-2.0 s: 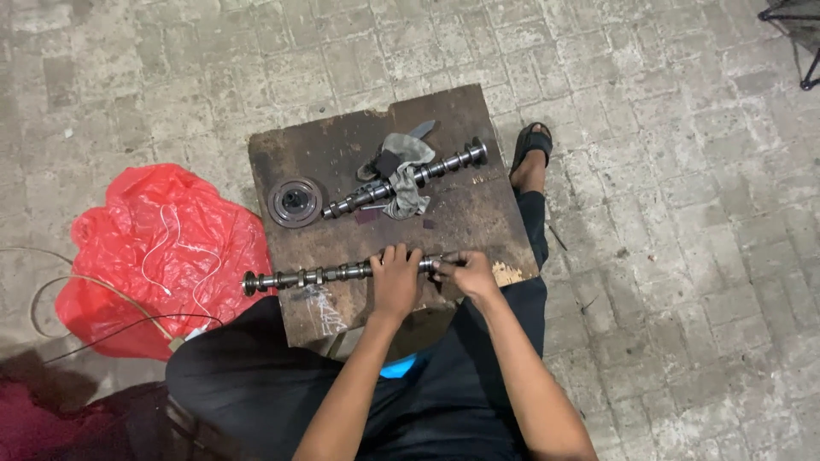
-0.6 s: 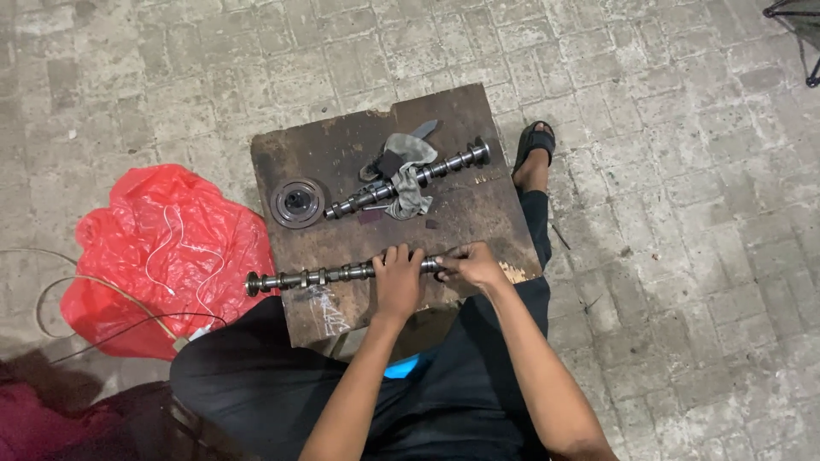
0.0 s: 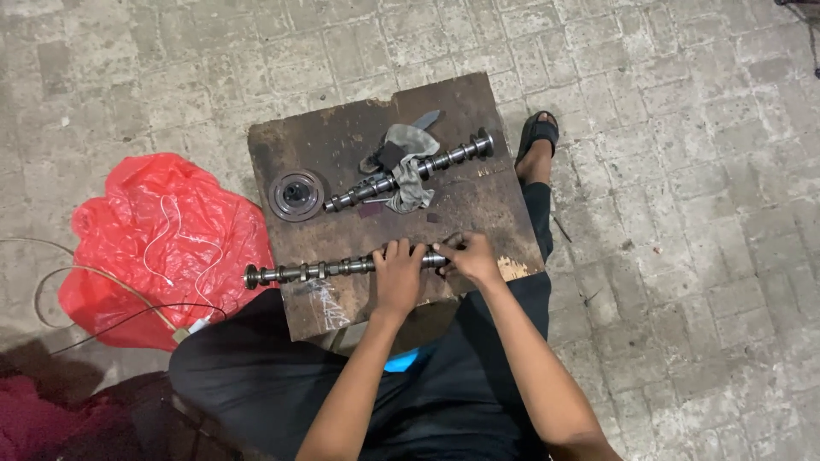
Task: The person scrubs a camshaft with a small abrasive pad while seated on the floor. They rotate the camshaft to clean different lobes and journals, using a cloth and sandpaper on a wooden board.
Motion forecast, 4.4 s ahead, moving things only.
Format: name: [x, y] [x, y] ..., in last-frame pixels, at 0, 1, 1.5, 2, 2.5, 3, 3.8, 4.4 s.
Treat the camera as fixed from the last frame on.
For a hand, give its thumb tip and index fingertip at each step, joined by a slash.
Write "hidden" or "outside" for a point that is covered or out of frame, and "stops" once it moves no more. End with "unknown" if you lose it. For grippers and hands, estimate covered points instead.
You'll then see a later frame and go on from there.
right hand: [432, 248]/[444, 253] [450, 244]/[449, 251] [444, 252]/[448, 261] [437, 252]/[445, 261] [443, 247]/[450, 263] [441, 254]/[443, 261] [444, 249]/[452, 247] [436, 251]/[452, 248]

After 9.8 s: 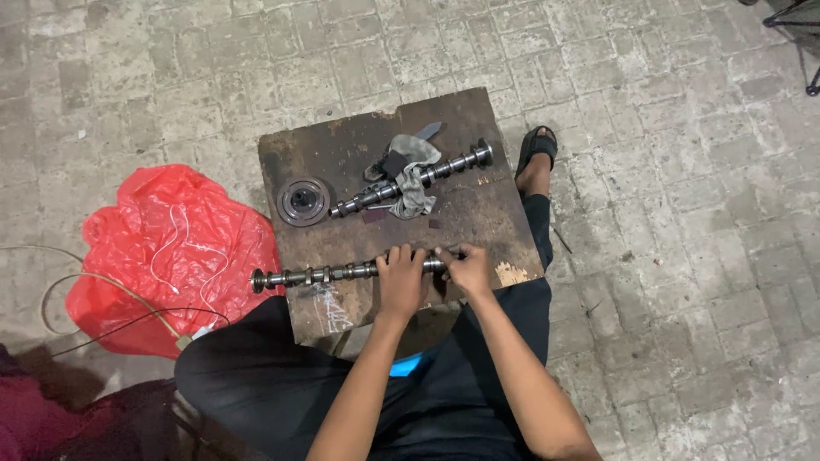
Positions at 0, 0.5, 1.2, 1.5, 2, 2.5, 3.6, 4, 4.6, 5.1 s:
small piece of sandpaper: [447, 252] [456, 263] [453, 258] [450, 253] [447, 258] [450, 256] [458, 268] [458, 265] [445, 258] [448, 262]
right hand: [442, 254]/[448, 257] [450, 262]/[451, 260] [442, 258]/[445, 260] [443, 253]/[446, 255] [432, 262]/[449, 253] [440, 254]/[444, 254] [452, 272]/[458, 265] [452, 268]/[463, 266] [441, 251]/[444, 267] [434, 263]/[448, 260]

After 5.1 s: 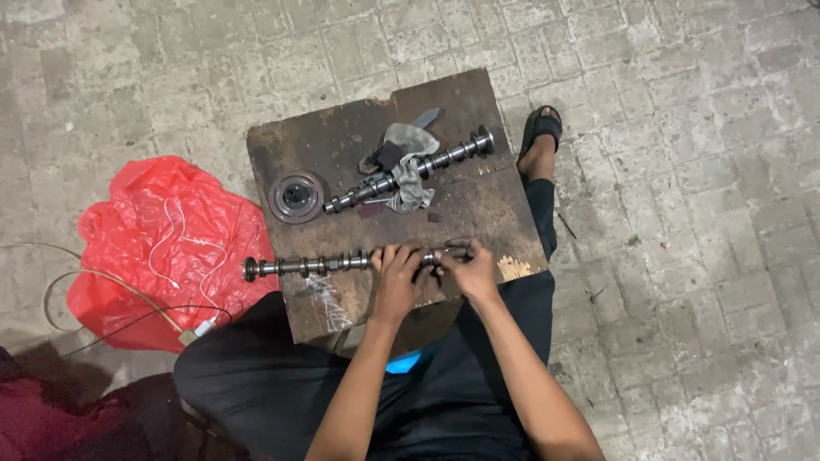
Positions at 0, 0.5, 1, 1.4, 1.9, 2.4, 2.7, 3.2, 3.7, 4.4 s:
small piece of sandpaper: [448, 254] [448, 255] [447, 248] [446, 248] [446, 254] [445, 245] [447, 252] [452, 257] [445, 270] [441, 260]
left hand: [428, 267]/[428, 252] [427, 266]/[425, 260] [428, 264]/[426, 256] [428, 267]/[427, 257] [429, 268]/[427, 262] stops
right hand: [433, 256]/[448, 251] [436, 259]/[448, 264] [439, 242]/[453, 262] [437, 245]/[452, 257] [433, 259]/[447, 256] [437, 243]/[449, 250] [435, 254]/[448, 254] [441, 270]/[442, 258] [444, 305]/[443, 270] [441, 299]/[442, 263]

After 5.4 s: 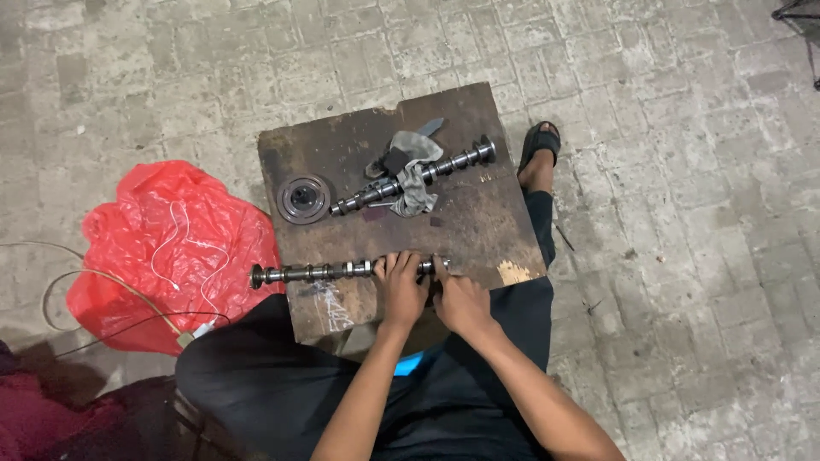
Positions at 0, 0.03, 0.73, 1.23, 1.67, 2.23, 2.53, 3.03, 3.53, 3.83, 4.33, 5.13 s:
small piece of sandpaper: [439, 262] [439, 261] [446, 265] [449, 266] [451, 265] [459, 265] [461, 267] [461, 261] stops
left hand: [429, 275]/[423, 272] [429, 275]/[423, 272] [431, 275]/[424, 271] [432, 277]/[424, 273] [432, 275]/[426, 270] [434, 281]/[425, 272] [437, 276]/[430, 261] [433, 267]/[429, 252] [435, 279]/[430, 265] [433, 274]/[430, 261] [434, 271]/[433, 257] [434, 270]/[434, 255]
right hand: [440, 295]/[441, 261] [440, 292]/[441, 258] [448, 296]/[447, 262] [453, 305]/[452, 273] [449, 287]/[447, 263] [453, 270]/[454, 269] [456, 272]/[456, 271] [450, 268]/[460, 255] [452, 267]/[452, 268] [447, 269]/[451, 273] [440, 256]/[456, 250] [447, 265]/[458, 260]

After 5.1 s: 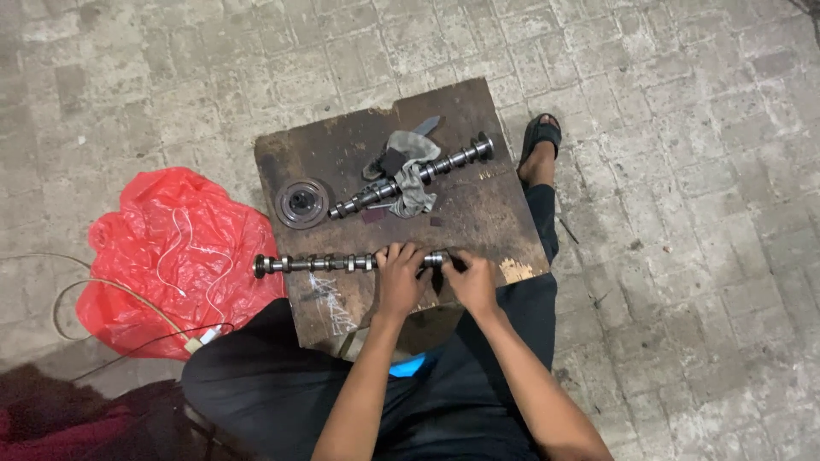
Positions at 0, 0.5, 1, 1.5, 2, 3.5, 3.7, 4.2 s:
right hand: [445, 262]/[456, 258] [452, 257]/[459, 274] [444, 263]/[464, 250] [449, 259]/[461, 273] [445, 255]/[452, 255] [437, 249]/[452, 261] [439, 248]/[454, 260] [447, 245]/[453, 256]

